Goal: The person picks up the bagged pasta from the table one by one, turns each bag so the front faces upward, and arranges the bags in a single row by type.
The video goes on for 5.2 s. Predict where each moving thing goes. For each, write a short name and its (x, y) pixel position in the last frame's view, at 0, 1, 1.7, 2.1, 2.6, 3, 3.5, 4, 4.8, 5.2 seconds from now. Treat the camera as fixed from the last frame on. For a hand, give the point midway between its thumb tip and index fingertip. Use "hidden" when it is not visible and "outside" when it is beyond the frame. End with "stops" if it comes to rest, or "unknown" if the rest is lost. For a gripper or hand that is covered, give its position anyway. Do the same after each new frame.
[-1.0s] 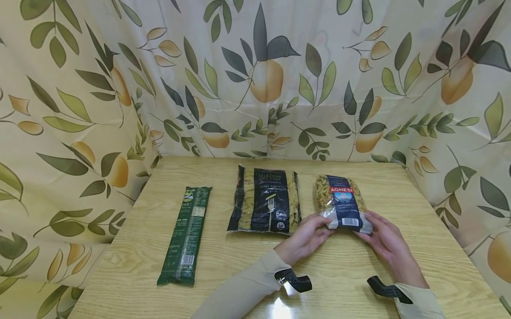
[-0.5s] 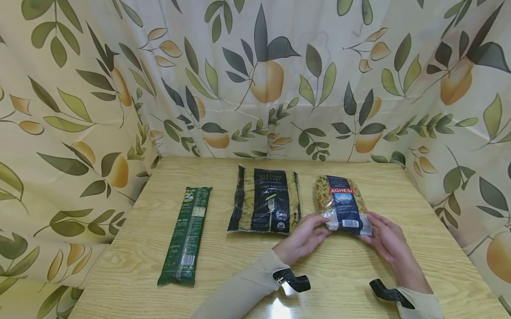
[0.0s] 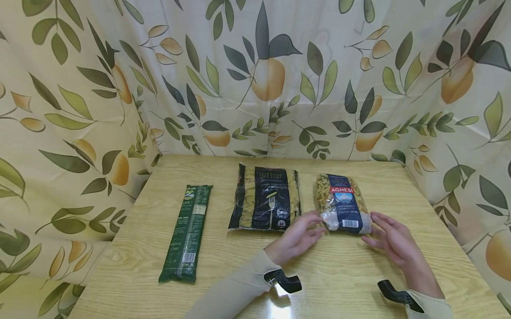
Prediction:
left hand: (327, 216) (288, 199) (241, 196) (212, 195) (190, 202) (180, 214) (185, 222) (184, 224) (190, 232) (195, 234)
right hand: (377, 214) (356, 192) (293, 182) (268, 187) (240, 208) (227, 221) (218, 229) (215, 230) (217, 227) (219, 225)

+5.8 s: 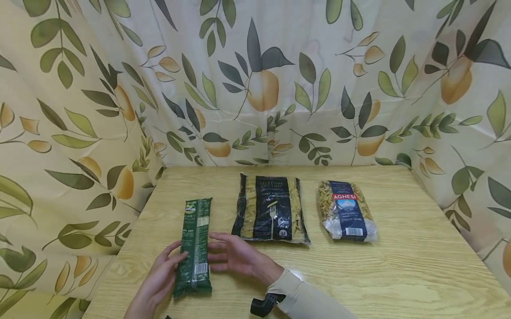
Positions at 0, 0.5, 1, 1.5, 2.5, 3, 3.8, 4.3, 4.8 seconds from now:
left hand: (194, 245) (192, 249) (192, 247) (192, 246) (197, 245) (204, 244) (204, 242) (200, 243) (198, 243)
right hand: (221, 234) (220, 239) (214, 247) (217, 250) (218, 250) (219, 249) (215, 248) (210, 249) (205, 253)

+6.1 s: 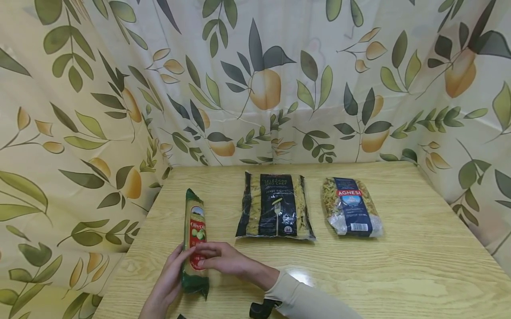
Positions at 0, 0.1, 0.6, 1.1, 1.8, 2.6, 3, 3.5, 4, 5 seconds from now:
green Olivoila spaghetti pack: (195, 241) (194, 241) (193, 245) (195, 248) (199, 252) (198, 252) (200, 247) (203, 236) (205, 226) (210, 214)
left hand: (203, 241) (202, 242) (201, 244) (202, 246) (203, 248) (203, 254) (203, 252) (206, 243) (208, 232) (213, 217)
right hand: (205, 253) (205, 254) (213, 251) (219, 250) (218, 252) (217, 251) (220, 247) (222, 240) (223, 231) (226, 218)

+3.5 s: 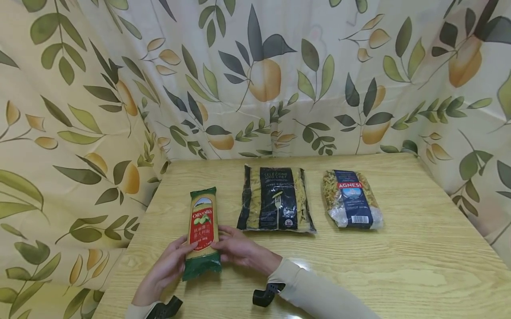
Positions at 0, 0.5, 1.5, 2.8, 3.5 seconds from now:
green Olivoila spaghetti pack: (203, 231) (204, 221) (210, 209) (210, 206) hidden
left hand: (206, 238) (208, 227) (213, 212) (209, 207) unknown
right hand: (223, 234) (223, 226) (226, 213) (223, 213) unknown

